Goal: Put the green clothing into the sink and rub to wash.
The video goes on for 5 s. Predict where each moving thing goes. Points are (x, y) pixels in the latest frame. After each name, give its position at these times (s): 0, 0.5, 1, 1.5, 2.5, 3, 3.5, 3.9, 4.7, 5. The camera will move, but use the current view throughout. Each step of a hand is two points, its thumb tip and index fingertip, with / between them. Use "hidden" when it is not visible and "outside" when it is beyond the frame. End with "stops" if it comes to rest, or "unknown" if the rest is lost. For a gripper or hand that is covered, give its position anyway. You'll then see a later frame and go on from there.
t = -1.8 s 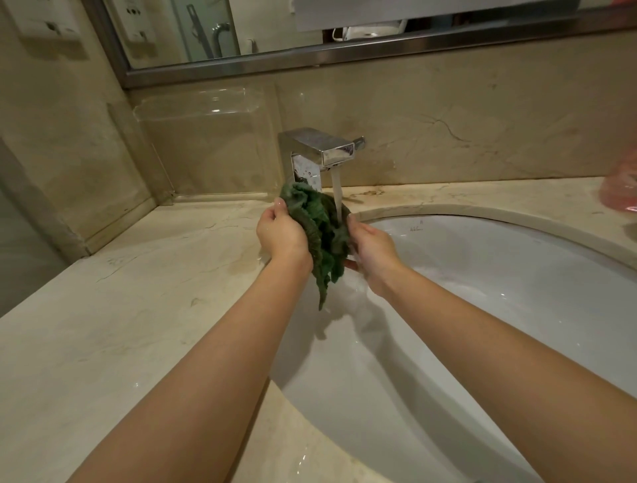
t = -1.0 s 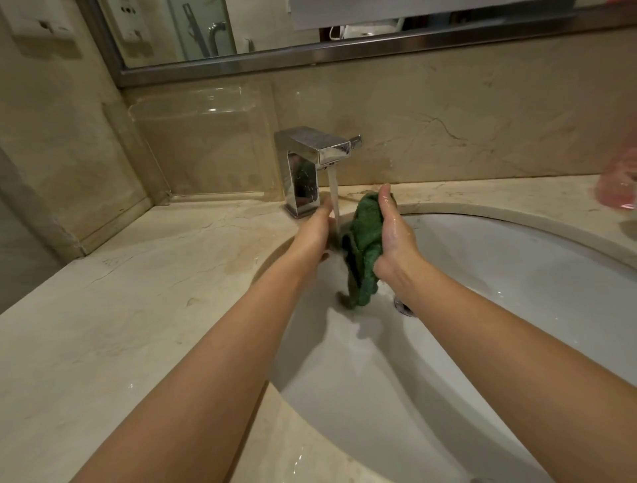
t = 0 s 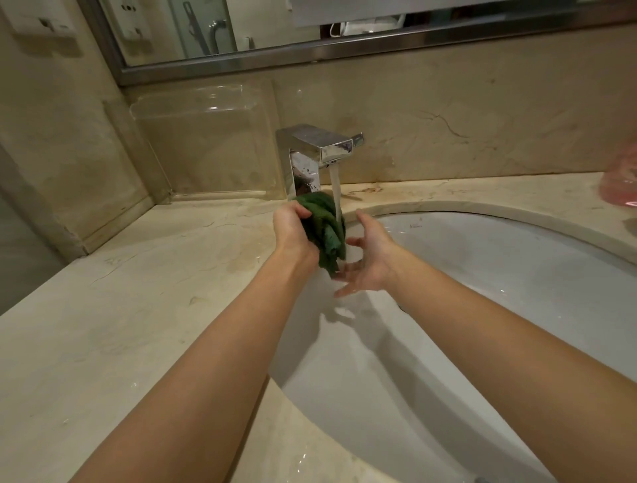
green cloth: (324, 228) (344, 236) (339, 237) (330, 253) (362, 217) (336, 224) (341, 231) (341, 254) (353, 223) (359, 224)
left hand: (310, 210)/(323, 206) (325, 187)/(337, 193) (311, 187)/(332, 209) (306, 190)/(315, 193) (336, 203)/(349, 226) (326, 201)/(319, 199) (325, 189)/(332, 199) (332, 207)/(347, 208) (330, 202)/(329, 194) (351, 201)/(340, 208)
right hand: (348, 213)/(337, 240) (346, 195)/(326, 214) (346, 187)/(320, 208) (345, 201)/(347, 229) (374, 187)/(363, 186) (355, 220)/(350, 223) (346, 202)/(328, 214) (339, 198)/(322, 215) (353, 208)/(354, 208) (377, 190)/(357, 197)

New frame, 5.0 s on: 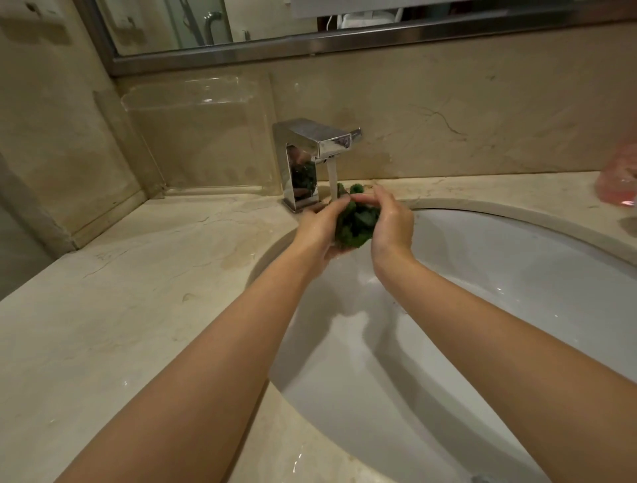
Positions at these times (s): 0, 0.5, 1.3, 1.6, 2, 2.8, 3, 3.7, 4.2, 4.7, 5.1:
green cloth: (356, 220) (333, 241) (355, 240) (345, 234) (354, 247) (345, 232) (349, 232) (348, 219) (392, 232) (418, 231) (423, 216)
left hand: (348, 198)/(337, 205) (302, 184)/(322, 195) (354, 194)/(349, 214) (341, 187)/(329, 194) (349, 186)/(355, 197) (337, 186)/(366, 215) (347, 193)/(361, 209) (324, 186)/(339, 193) (382, 197)/(401, 182) (415, 259)/(426, 180) (420, 218)/(415, 215)
right hand: (375, 186)/(355, 193) (316, 184)/(308, 212) (350, 184)/(341, 202) (344, 196)/(316, 206) (358, 199)/(323, 205) (349, 179)/(331, 201) (349, 170)/(340, 193) (360, 157)/(360, 130) (365, 219)/(351, 218) (411, 265)/(402, 240) (434, 219)/(431, 208)

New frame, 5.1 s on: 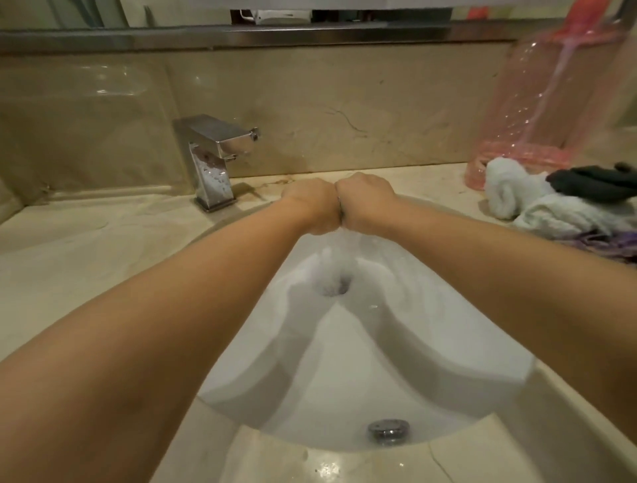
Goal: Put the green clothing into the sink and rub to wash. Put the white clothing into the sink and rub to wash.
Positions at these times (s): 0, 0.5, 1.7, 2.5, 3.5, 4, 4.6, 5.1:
green cloth: (339, 206) (365, 218) (613, 277) (613, 277) (613, 277) hidden hidden hidden
white cloth with a dark flower motif: (512, 187) (512, 187) (491, 180) (478, 140) (254, 226) (249, 216) (262, 212) (255, 214)
left hand: (328, 210)/(325, 208) (356, 243)/(354, 226) (530, 173)/(468, 188) (499, 128)/(461, 143) (257, 209)/(254, 207) (236, 196)/(246, 196) (236, 199)/(238, 208) (231, 188)/(254, 210)
right hand: (340, 210)/(338, 201) (368, 212)/(365, 198) (576, 224)/(616, 249) (573, 222)/(591, 253) (301, 205)/(277, 153) (263, 169)/(252, 137) (259, 199)/(259, 212) (253, 200)/(252, 214)

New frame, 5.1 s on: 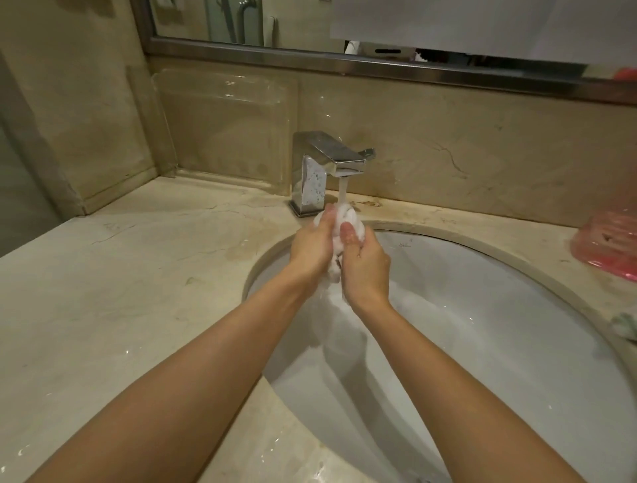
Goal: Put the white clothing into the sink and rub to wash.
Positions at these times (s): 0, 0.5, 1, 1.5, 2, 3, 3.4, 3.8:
white cloth with a dark flower motif: (340, 229) (335, 241) (340, 256) (343, 262) (339, 278) (339, 267) (345, 267) (340, 276)
left hand: (329, 203)/(341, 225) (320, 210)/(347, 237) (331, 223)/(345, 250) (341, 216)/(341, 236) (324, 213)/(328, 236) (283, 194)/(321, 212) (344, 202)/(363, 225) (366, 207)/(358, 234)
right hand: (348, 218)/(341, 230) (339, 221)/(334, 233) (351, 245)/(346, 227) (355, 224)/(356, 233) (370, 225)/(357, 236) (347, 226)/(355, 215) (338, 234)/(354, 216) (357, 219)/(333, 226)

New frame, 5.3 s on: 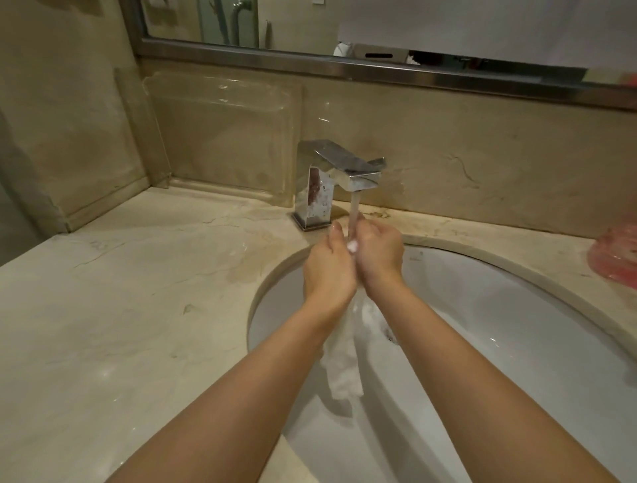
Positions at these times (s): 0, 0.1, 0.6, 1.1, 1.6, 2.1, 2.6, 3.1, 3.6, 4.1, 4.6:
white cloth with a dark flower motif: (346, 314) (348, 311) (361, 273) (359, 269) (352, 273) (350, 270) (363, 291) (346, 263) (322, 238) (319, 245) (308, 240)
left hand: (329, 220)/(344, 233) (324, 226)/(341, 245) (345, 222)/(370, 248) (372, 232)/(386, 248) (353, 228)/(358, 232) (309, 219)/(323, 226) (328, 207)/(374, 239) (358, 230)/(365, 253) (317, 188)/(318, 213) (321, 216)/(313, 219) (322, 203)/(286, 213)
right hand: (356, 221)/(354, 239) (356, 224)/(358, 237) (397, 208)/(381, 222) (389, 213)/(377, 229) (370, 216)/(337, 240) (383, 220)/(365, 225) (347, 226)/(344, 229) (339, 256)/(338, 229) (321, 297)/(318, 270) (333, 281)/(335, 284) (324, 307)/(331, 278)

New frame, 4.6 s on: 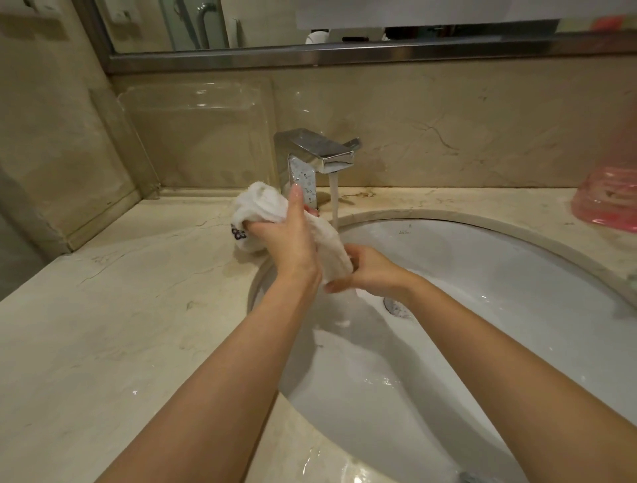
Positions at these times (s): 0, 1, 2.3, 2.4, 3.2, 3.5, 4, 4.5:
white cloth with a dark flower motif: (297, 227) (321, 213) (353, 230) (354, 230) (343, 225) (359, 225) (339, 235) (352, 230)
left hand: (303, 189)/(271, 205) (308, 183)/(328, 200) (348, 205)/(333, 209) (346, 201)/(316, 209) (317, 193)/(313, 208) (345, 205)/(327, 205) (315, 201)/(335, 222) (337, 197)/(316, 215)
right hand: (320, 288)/(325, 261) (317, 209)/(338, 212) (343, 210)/(344, 219) (354, 204)/(361, 212) (346, 195)/(335, 208) (380, 188)/(370, 213) (340, 194)/(337, 211) (376, 193)/(370, 210)

